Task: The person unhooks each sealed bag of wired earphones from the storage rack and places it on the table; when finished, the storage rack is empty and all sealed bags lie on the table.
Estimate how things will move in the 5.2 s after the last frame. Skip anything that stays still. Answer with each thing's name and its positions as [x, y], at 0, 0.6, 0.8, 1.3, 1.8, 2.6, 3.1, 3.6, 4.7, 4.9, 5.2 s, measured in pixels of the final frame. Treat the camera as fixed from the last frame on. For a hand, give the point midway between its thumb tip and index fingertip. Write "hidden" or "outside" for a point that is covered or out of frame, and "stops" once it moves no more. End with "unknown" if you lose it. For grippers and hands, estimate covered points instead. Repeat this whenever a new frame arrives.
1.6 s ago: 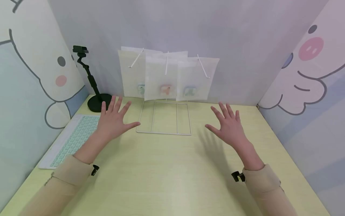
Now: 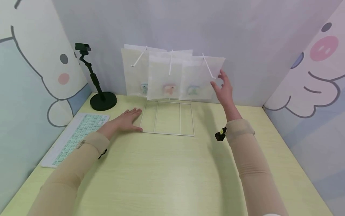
white sealed bag with blue earphones: [201, 79] [201, 80] [203, 80] [208, 84] [213, 84] [223, 95] [237, 98] [241, 104] [222, 113] [220, 114] [220, 116]
right hand: [218, 74] [221, 79] [223, 79] [229, 78] [231, 77] [247, 89] [265, 94] [264, 99] [235, 104] [231, 107] [229, 113]

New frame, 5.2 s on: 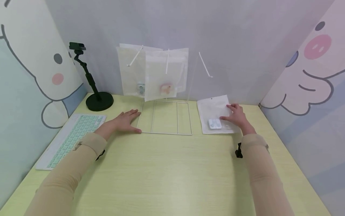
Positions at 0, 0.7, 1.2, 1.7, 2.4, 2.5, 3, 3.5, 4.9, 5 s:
white sealed bag with pink earphones: [163, 77] [163, 77] [163, 77] [163, 77] [163, 77] [162, 76] [163, 78] [166, 79] [183, 77] [184, 77]
right hand: [226, 112] [226, 107] [213, 95] [190, 90] [178, 83] [177, 83] [174, 90] [176, 94] [203, 86] [205, 86]

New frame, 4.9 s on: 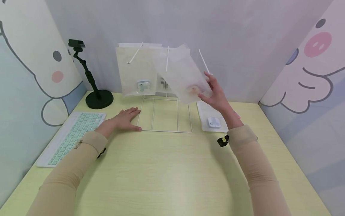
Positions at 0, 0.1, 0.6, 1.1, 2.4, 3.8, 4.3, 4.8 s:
white sealed bag with pink earphones: [183, 75] [184, 75] [190, 77] [197, 79] [200, 79] [244, 85] [265, 103] [276, 125]
right hand: [203, 84] [205, 84] [213, 87] [220, 87] [231, 85] [284, 97] [307, 116] [310, 141]

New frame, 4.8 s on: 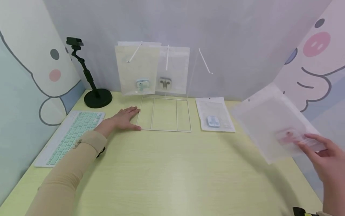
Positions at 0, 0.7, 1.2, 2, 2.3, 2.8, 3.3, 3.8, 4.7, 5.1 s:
white sealed bag with pink earphones: [275, 124] [254, 147] [264, 153] [265, 162] [270, 161] stops
right hand: [308, 140] [282, 154] [291, 160] [286, 170] [287, 170] [278, 145] [254, 116] [225, 95] [192, 87] [185, 88]

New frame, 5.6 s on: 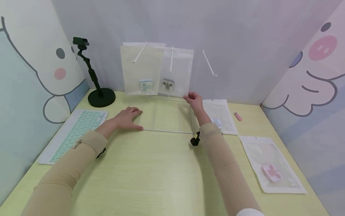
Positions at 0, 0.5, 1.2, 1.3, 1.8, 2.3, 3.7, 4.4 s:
white sealed bag with black earphones: [176, 73] [178, 72] [187, 69] [188, 69] [190, 69] [191, 70] [195, 73] [202, 78]
right hand: [185, 95] [192, 95] [210, 87] [212, 85] [210, 86] [213, 85] [218, 84] [225, 84]

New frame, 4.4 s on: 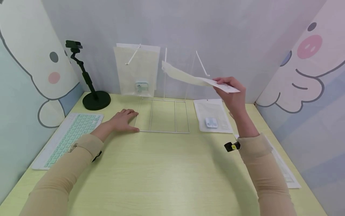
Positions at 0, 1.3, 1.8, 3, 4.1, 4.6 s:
white sealed bag with black earphones: [195, 79] [200, 82] [217, 84] [247, 115] [230, 150] [227, 159]
right hand: [218, 84] [225, 84] [244, 87] [275, 127] [256, 148] [255, 159]

